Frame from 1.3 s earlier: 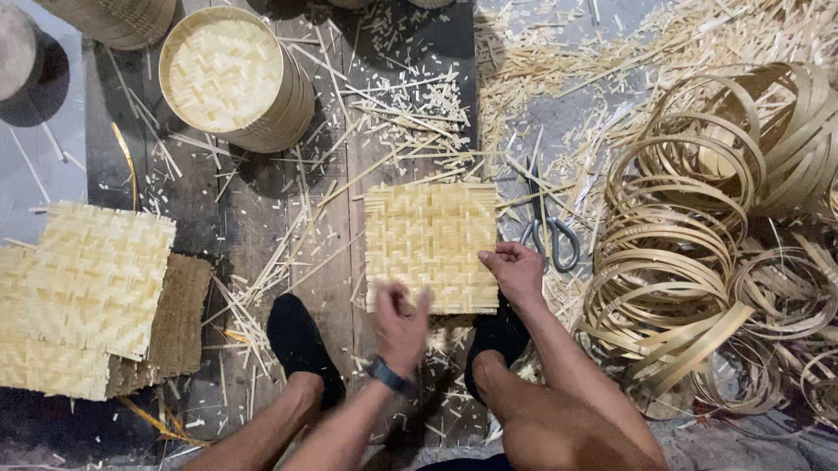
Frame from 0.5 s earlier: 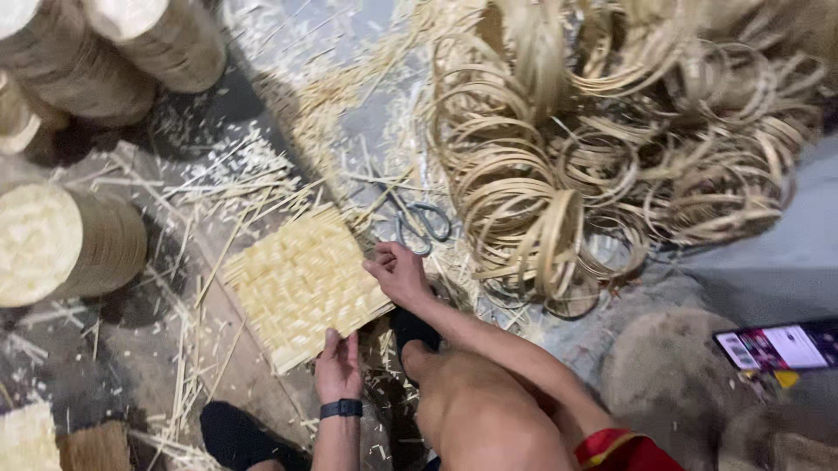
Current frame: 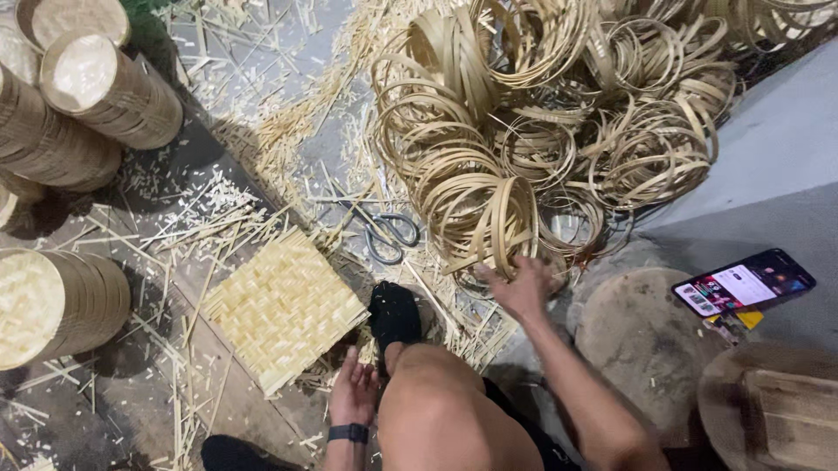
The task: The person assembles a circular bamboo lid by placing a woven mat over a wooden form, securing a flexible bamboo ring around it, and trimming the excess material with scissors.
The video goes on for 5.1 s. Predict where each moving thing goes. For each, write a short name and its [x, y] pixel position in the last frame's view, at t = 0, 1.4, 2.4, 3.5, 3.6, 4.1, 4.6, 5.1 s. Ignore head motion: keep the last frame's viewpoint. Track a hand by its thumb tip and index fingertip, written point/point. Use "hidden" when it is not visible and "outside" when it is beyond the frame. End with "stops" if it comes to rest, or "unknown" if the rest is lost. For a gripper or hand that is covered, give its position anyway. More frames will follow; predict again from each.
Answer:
flexible bamboo ring: hidden [520, 134] [303, 406] [173, 356] [187, 355] [222, 357] [167, 322] [181, 329]
left hand: [351, 353]/[355, 359] [370, 363]/[370, 362] [150, 375]/[203, 369] [40, 405]/[82, 382] [54, 383]/[108, 375] [121, 359]/[137, 387] [76, 375]/[101, 390] [86, 372]/[118, 382]
right hand: [479, 268]/[516, 257] [516, 147]/[508, 147] [216, 361]/[220, 338] [200, 253]/[205, 279] [205, 257]/[226, 285] [201, 273]/[254, 284] [251, 253]/[232, 284] [248, 268]/[242, 282]

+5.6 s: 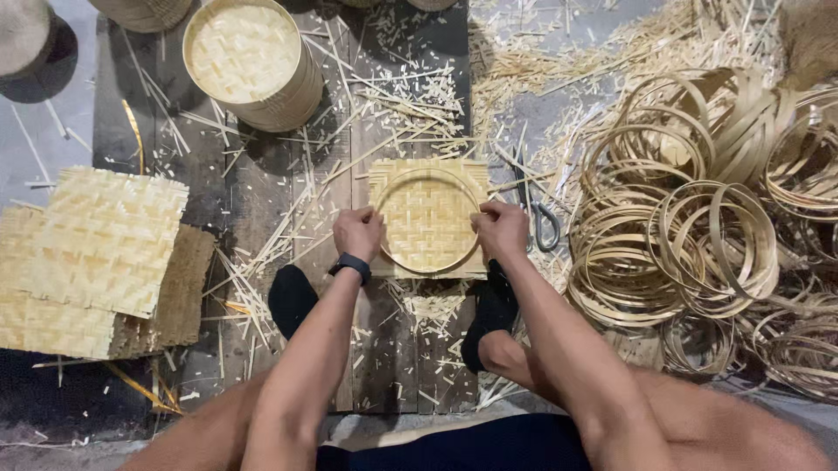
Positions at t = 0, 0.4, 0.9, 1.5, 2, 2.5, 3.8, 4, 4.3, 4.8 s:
woven bamboo mat: [428, 218] [428, 218] [428, 218] [428, 218] [428, 218] [453, 215] [449, 225] [449, 221] [444, 229] [446, 232]
flexible bamboo ring: [428, 221] [432, 219] [435, 218] [435, 220] [438, 226] [450, 226] [449, 225] [449, 221] [445, 229] [447, 229]
left hand: [379, 217]/[374, 219] [382, 220]/[376, 214] [386, 215]/[377, 212] [385, 220]/[376, 213] [391, 221]/[381, 221] [439, 178]/[438, 174] [449, 171]/[435, 185] [447, 174]/[435, 186] [448, 175]/[435, 189] [419, 167]/[412, 158]
right hand: [476, 217]/[483, 208] [483, 212]/[488, 206] [483, 212]/[489, 207] [481, 213]/[488, 210] [479, 219]/[491, 212] [422, 272]/[422, 233] [471, 174]/[467, 173] [473, 168]/[473, 173] [470, 175]/[467, 198] [436, 164]/[434, 171]

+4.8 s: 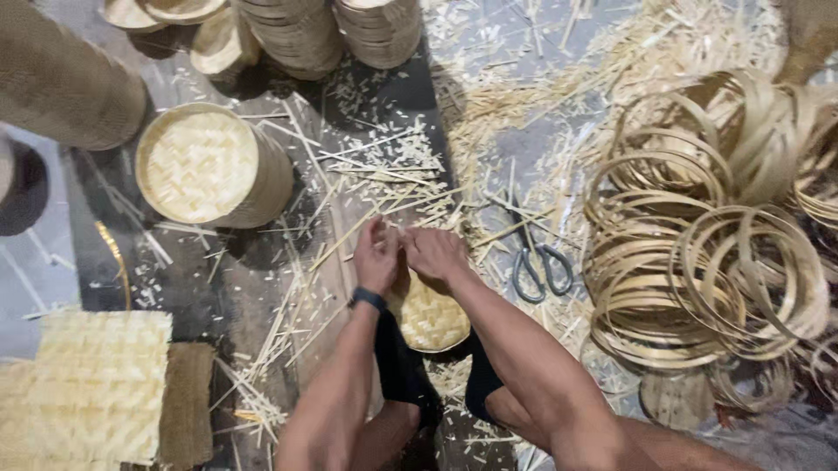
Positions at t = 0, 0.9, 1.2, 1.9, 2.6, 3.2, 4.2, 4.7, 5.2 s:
woven bamboo mat: [429, 298] [418, 306] [418, 303] [401, 279] [413, 292] [412, 299] [420, 296] [418, 299] [413, 302]
round wooden form: hidden [418, 306] [418, 294] [403, 280] [416, 291] [415, 300] [422, 298] [419, 299] [415, 302]
metal scissors: [530, 253] [530, 253] [530, 253] [521, 253] [491, 286] [520, 290] [482, 277] [488, 272] [488, 274]
left hand: [389, 233]/[382, 223] [422, 271]/[404, 239] [410, 327]/[418, 314] [425, 288]/[408, 266] [434, 302]/[424, 271] [436, 299]/[422, 273] [438, 308]/[407, 266] [424, 324]/[420, 270] [431, 311]/[394, 265]
right hand: [403, 233]/[407, 233] [562, 250]/[588, 251] [555, 295]/[560, 295] [523, 292]/[524, 279] [475, 309]/[490, 314] [502, 308]/[516, 320] [503, 285]/[513, 273] [497, 282]/[513, 269] [500, 282]/[515, 264]

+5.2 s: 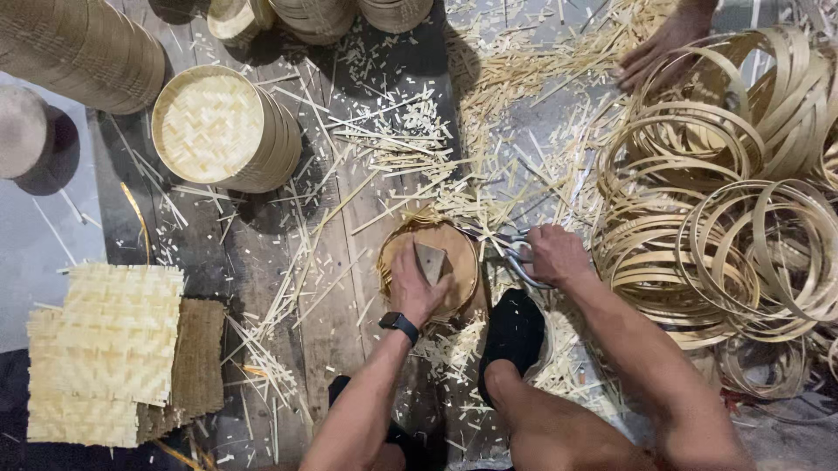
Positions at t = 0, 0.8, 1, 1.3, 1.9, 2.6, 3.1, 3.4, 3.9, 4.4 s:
metal scissors: [508, 247] [499, 245] [491, 243] [500, 244] [485, 242] stops
left hand: [447, 279]/[412, 231] [432, 294]/[443, 246] [430, 294]/[451, 250] [451, 284]/[407, 237] [445, 294]/[430, 241] [434, 303]/[435, 246] [434, 288]/[424, 239] [436, 289]/[422, 238] [437, 285]/[421, 239] [436, 286]/[428, 244]
right hand: [519, 256]/[538, 239] [528, 249]/[535, 241] [510, 249]/[525, 241] [517, 247]/[534, 238] [513, 254]/[523, 239] [511, 254]/[523, 247] [513, 255]/[524, 243] [500, 261]/[521, 247] [503, 268]/[524, 252] [510, 258]/[525, 246]

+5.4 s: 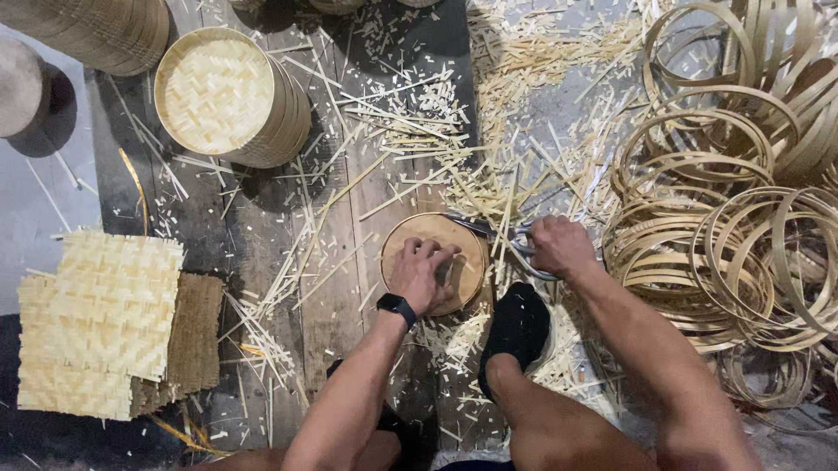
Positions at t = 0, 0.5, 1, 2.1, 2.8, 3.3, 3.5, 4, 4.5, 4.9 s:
flexible bamboo ring: [433, 264] [437, 265] [445, 263] [460, 270] [451, 250] [443, 238] [435, 230] [470, 231] [478, 232] [400, 209]
round wooden form: [433, 264] [437, 265] [444, 263] [456, 269] [447, 247] [439, 235] [433, 227] [471, 220] [483, 221] [524, 237]
metal scissors: [504, 235] [503, 237] [554, 216] [585, 213] stops
left hand: [450, 283]/[459, 248] [446, 299]/[464, 261] [443, 224]/[430, 209] [420, 246]/[412, 246] [425, 270]/[421, 258] [445, 240]/[443, 234] [433, 221]/[434, 217] [440, 207]/[443, 208] [449, 197]/[446, 193] [349, 182]/[356, 197]
right hand: [535, 245]/[545, 233] [520, 256]/[543, 239] [545, 251]/[562, 236] [507, 261]/[510, 268] [498, 254]/[501, 262] [483, 262]/[490, 268] [478, 250]/[493, 255] [469, 258]/[487, 238] [472, 258]/[500, 234] [546, 270]/[553, 225]

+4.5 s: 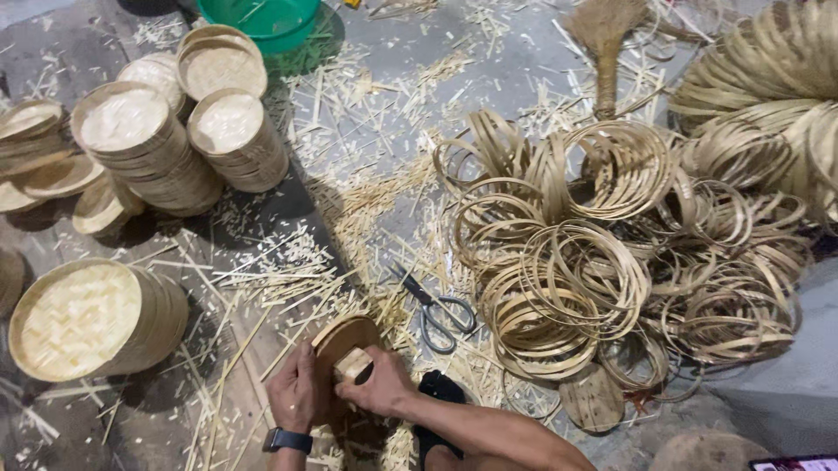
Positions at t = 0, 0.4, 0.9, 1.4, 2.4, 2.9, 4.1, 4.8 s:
woven bamboo mat: hidden [275, 379] [290, 381] [323, 379] [54, 333] [58, 330] [70, 324] [70, 324]
flexible bamboo ring: [340, 366] [273, 380] [290, 381] [323, 379] [54, 333] [58, 330] [70, 324] [70, 324]
round wooden form: [347, 356] [385, 354] [369, 392] [343, 392] [343, 392] [343, 392] [343, 392] hidden
woven bamboo mat: outside outside outside outside outside outside outside [340, 385]
left hand: [305, 348]/[306, 347] [213, 377]/[226, 389] [221, 382]/[240, 381] [280, 360]/[272, 361] [108, 374]/[111, 351] [103, 370]/[108, 351] outside [361, 452]/[347, 417]
right hand: [341, 390]/[361, 360] [408, 372]/[402, 333] [409, 395]/[396, 368] [404, 381]/[400, 372] [399, 398]/[400, 392] [398, 396]/[400, 391] [401, 387]/[403, 386] [391, 370]/[393, 366]

